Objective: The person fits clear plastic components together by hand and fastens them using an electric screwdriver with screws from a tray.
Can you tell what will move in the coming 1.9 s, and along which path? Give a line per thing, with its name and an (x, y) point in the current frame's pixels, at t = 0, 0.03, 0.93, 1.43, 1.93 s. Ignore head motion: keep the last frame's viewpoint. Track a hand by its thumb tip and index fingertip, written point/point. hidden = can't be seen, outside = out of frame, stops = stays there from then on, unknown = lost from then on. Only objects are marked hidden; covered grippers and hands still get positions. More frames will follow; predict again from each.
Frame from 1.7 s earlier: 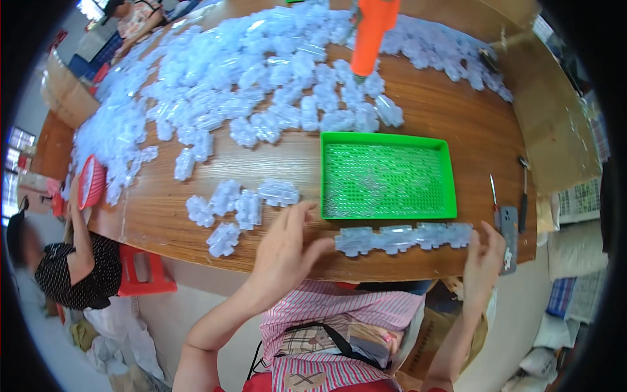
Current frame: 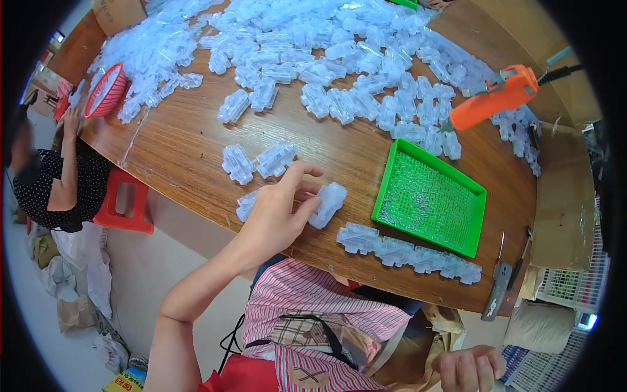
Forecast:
clear plastic component: (327, 205) (327, 204) (313, 222) (326, 231) (366, 236)
left hand: (314, 200)/(317, 171) (313, 202)/(314, 173) (304, 238)/(323, 210) (323, 255)/(333, 221) (433, 347)/(446, 333)
right hand: (436, 366)/(436, 368) (439, 361)/(438, 361) (446, 310)/(446, 303) (436, 231)/(435, 218) (402, 201)/(418, 187)

